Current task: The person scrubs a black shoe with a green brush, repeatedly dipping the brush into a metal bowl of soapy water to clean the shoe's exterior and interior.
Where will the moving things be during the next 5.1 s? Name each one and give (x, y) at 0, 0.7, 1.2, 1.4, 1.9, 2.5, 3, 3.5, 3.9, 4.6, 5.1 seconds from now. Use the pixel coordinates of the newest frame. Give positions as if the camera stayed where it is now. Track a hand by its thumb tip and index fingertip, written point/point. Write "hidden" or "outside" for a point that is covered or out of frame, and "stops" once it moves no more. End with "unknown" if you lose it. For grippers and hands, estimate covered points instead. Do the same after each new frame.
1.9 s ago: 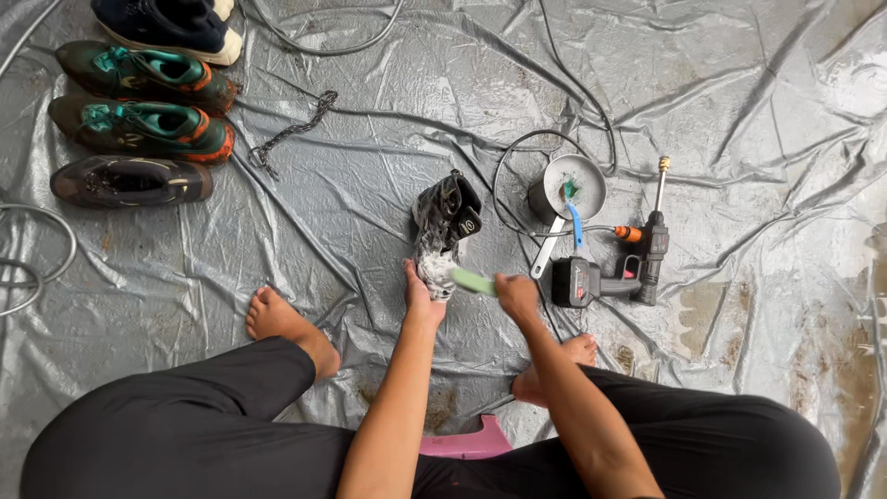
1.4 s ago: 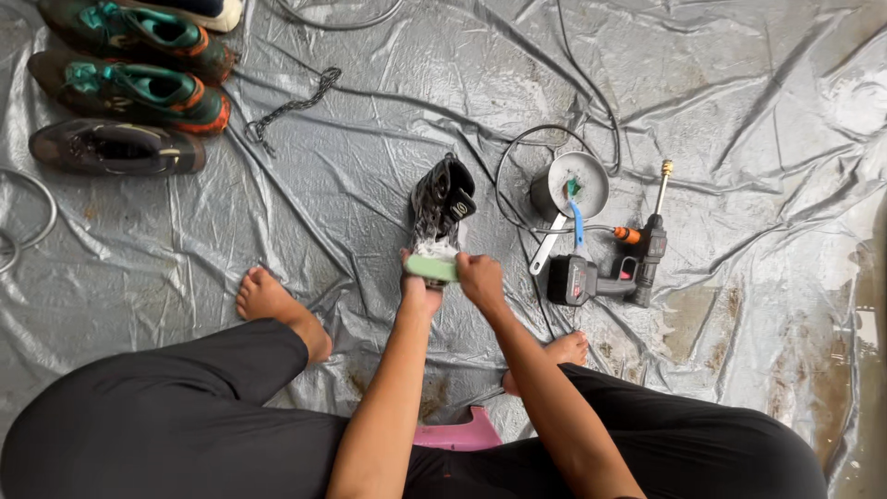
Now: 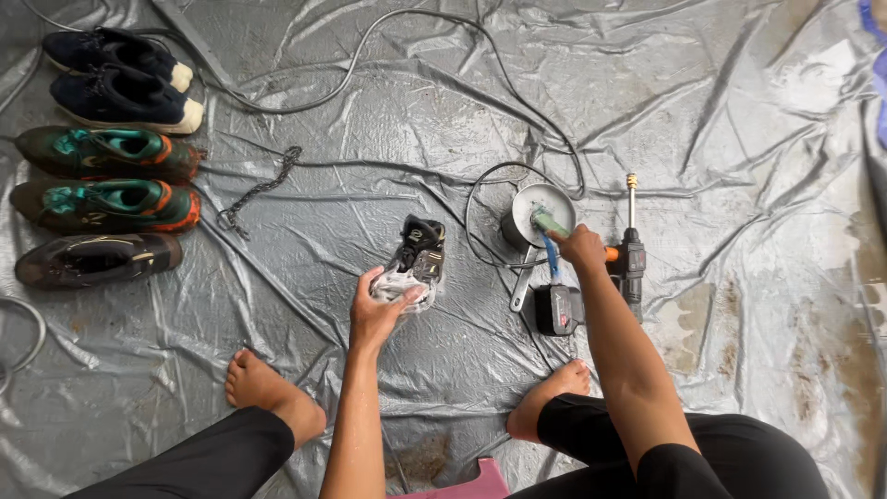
black high-top shoe with gold trim: (413, 266) (397, 278) (387, 279) (395, 277) (395, 280) (405, 283) (402, 285) (402, 286) (403, 284) (411, 282) (423, 286)
light green scrub brush: (549, 225) (429, 256) (402, 286) (382, 306) (402, 298) (410, 300) (398, 293) (422, 290) (429, 291) (429, 292) (436, 297)
left hand: (423, 291)/(380, 268) (374, 276)/(351, 285) (360, 291)/(364, 295) (361, 294)/(369, 296) (367, 292)/(369, 301) (364, 282)/(370, 292) (376, 283)/(369, 293) (385, 293)/(362, 298) (379, 286)/(370, 292) (376, 281)/(379, 291) (389, 279)/(388, 293)
right hand: (546, 229)/(577, 239) (433, 270)/(436, 259) (419, 308)/(411, 291) (393, 327)/(389, 307) (410, 319)/(408, 299) (410, 324)/(406, 304) (411, 314)/(406, 292) (427, 315)/(423, 291) (427, 316)/(427, 293) stops

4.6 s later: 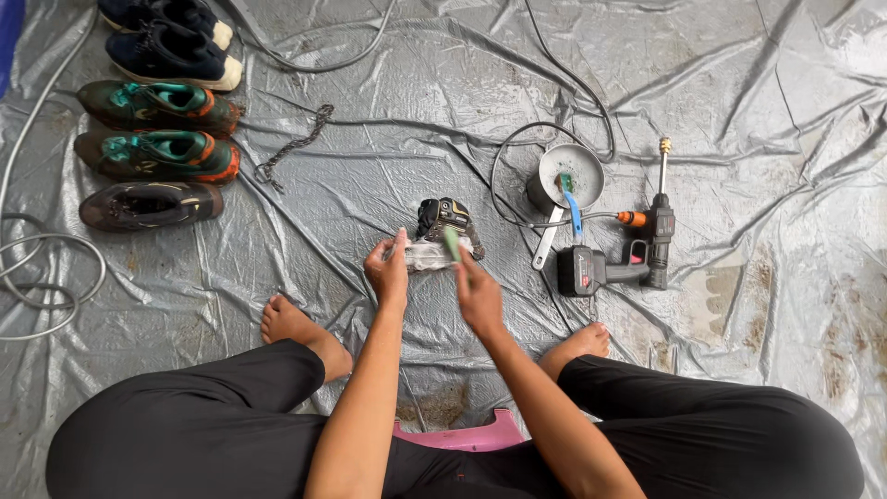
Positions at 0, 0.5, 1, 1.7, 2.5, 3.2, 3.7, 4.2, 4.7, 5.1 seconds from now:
black high-top shoe with gold trim: (435, 238) (447, 241) (439, 236) (451, 236) (453, 238) (456, 240) (442, 239) (442, 246) (445, 237) (447, 235)
light green scrub brush: (453, 245) (460, 250) (418, 258) (419, 253) (446, 255) (450, 254) (448, 257) (479, 257) (435, 257) (431, 258)
left hand: (402, 235)/(404, 246) (415, 234)/(413, 248) (401, 255)/(397, 250) (405, 235)/(395, 244) (418, 242)/(408, 245) (416, 241)/(413, 247) (409, 242)/(401, 252) (406, 251)/(398, 258) stops
right hand: (450, 270)/(451, 247) (455, 272)/(457, 250) (426, 283)/(423, 260) (422, 278)/(424, 255) (443, 270)/(444, 252) (442, 265)/(446, 247) (443, 269)/(447, 251) (472, 264)/(475, 252) (429, 272)/(433, 252) (425, 272)/(429, 251)

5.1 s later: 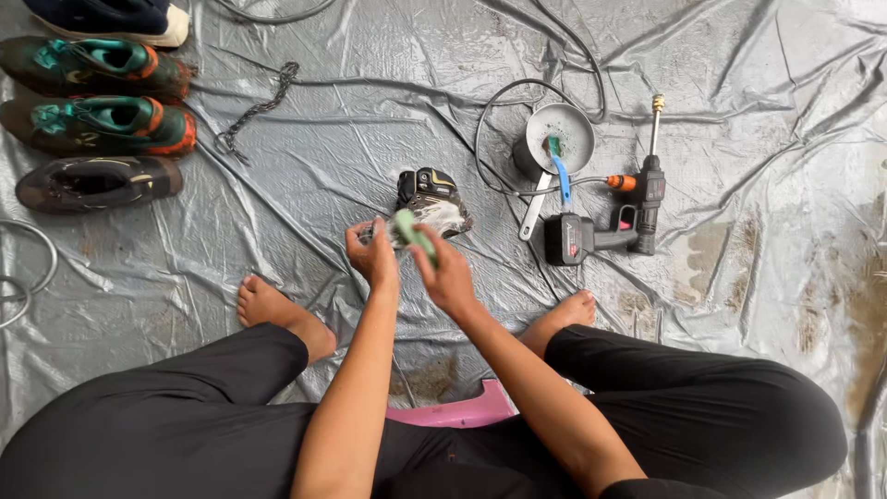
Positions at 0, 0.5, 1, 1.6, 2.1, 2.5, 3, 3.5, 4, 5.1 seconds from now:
light green scrub brush: (413, 233) (427, 230) (469, 227) (408, 239) (471, 232) (477, 232) (454, 226) (397, 248) (449, 223) (404, 240)
right hand: (407, 248)/(411, 225) (423, 243)/(427, 221) (458, 235)/(461, 220) (406, 253)/(407, 231) (462, 243)/(467, 225) (469, 241)/(473, 224) (445, 241)/(451, 219) (400, 265)/(397, 243) (442, 238)/(445, 218) (404, 257)/(403, 232)

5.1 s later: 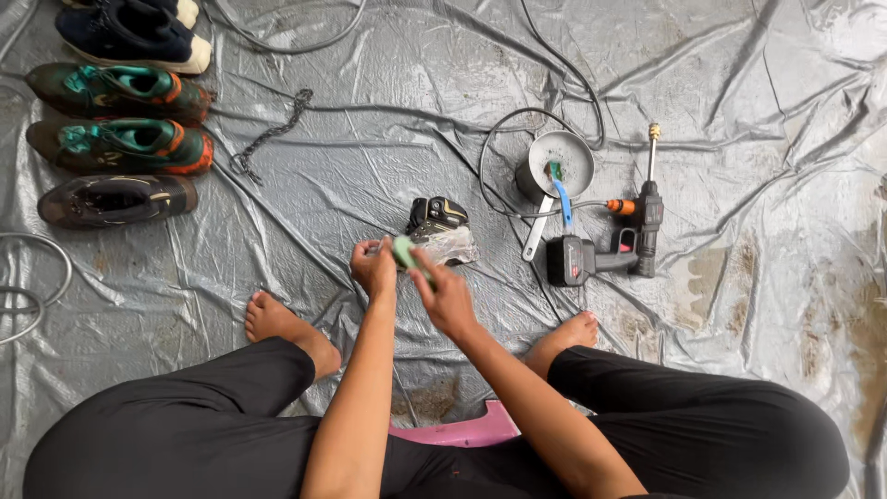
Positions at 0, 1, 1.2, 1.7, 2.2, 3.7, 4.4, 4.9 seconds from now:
light green scrub brush: (409, 256) (460, 252) (441, 253) (439, 255) (468, 247) (459, 252) (461, 256) (397, 264)
left hand: (386, 241)/(380, 244) (393, 241)/(400, 248) (397, 241)/(405, 248) (401, 249)/(406, 250) (411, 245)/(410, 244) (374, 243)/(402, 258) (381, 233)/(385, 237) (385, 238)/(386, 242)
right hand: (409, 273)/(408, 249) (453, 265)/(458, 247) (438, 266)/(442, 245) (433, 265)/(435, 246) (459, 259)/(462, 242) (447, 262)/(451, 244) (451, 265)/(456, 249) (396, 279)/(397, 256)

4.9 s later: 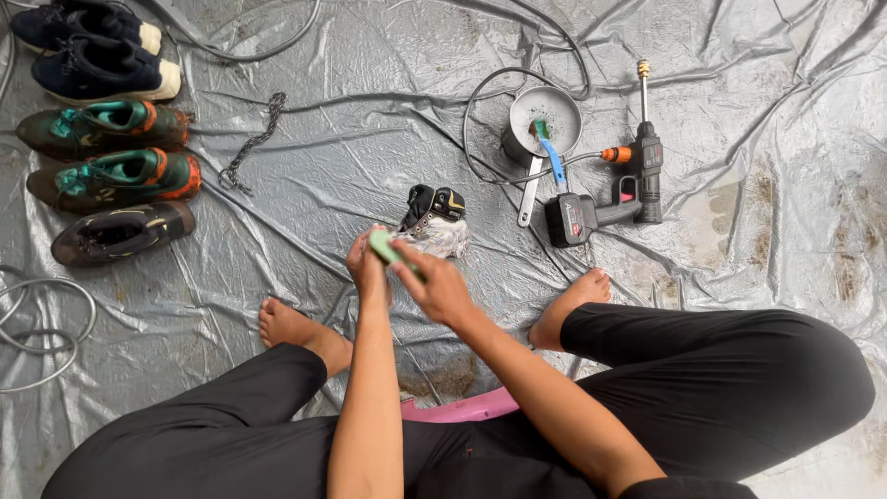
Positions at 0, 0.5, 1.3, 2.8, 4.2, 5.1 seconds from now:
black high-top shoe with gold trim: (430, 229) (413, 232) (412, 239) (410, 239) (413, 219) (417, 212)
light green scrub brush: (391, 252) (445, 230) (473, 231) (457, 226) (542, 121) (401, 231)
left hand: (378, 229)/(380, 232) (361, 238)/(370, 243) (351, 249)/(354, 252) (357, 249)/(360, 253) (359, 240)/(364, 243) (403, 243)/(393, 247)
right hand: (392, 268)/(390, 245) (439, 241)/(444, 223) (464, 240)/(468, 226) (448, 239)/(450, 224) (530, 125)/(538, 115) (413, 240)/(404, 222)

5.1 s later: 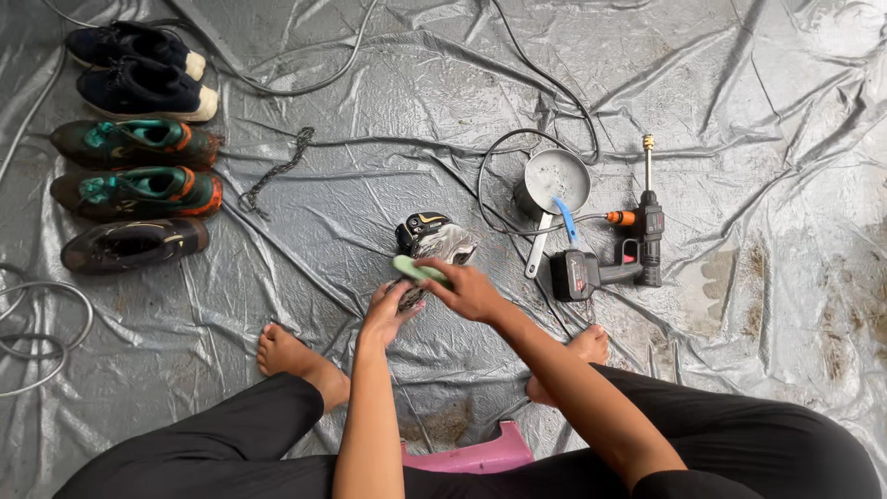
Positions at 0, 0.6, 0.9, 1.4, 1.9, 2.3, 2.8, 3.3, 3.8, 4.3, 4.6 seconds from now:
black high-top shoe with gold trim: (430, 249) (409, 261) (418, 258) (424, 254) (432, 248) (433, 250) (424, 256) (438, 253) (446, 256) (437, 262) (439, 262)
light green scrub brush: (417, 269) (447, 260) (477, 252) (442, 257) (409, 266) (409, 269) (456, 250) (429, 261) (422, 271) (472, 257) (429, 266)
left hand: (413, 279)/(402, 282) (383, 289)/(367, 293) (390, 284)/(366, 283) (402, 270)/(374, 272) (393, 268)/(372, 272) (392, 272)/(369, 274) (396, 270)/(370, 271) (403, 265)/(389, 259) (391, 268)/(391, 260) stops
right hand: (428, 279)/(420, 260) (444, 274)/(445, 261) (473, 260)/(477, 252) (431, 271)/(435, 259) (413, 282)/(411, 269) (412, 283)/(412, 271) (452, 262)/(452, 250) (428, 275)/(424, 263) (429, 286)/(424, 275) (476, 266)/(474, 255) (437, 277)/(432, 268)

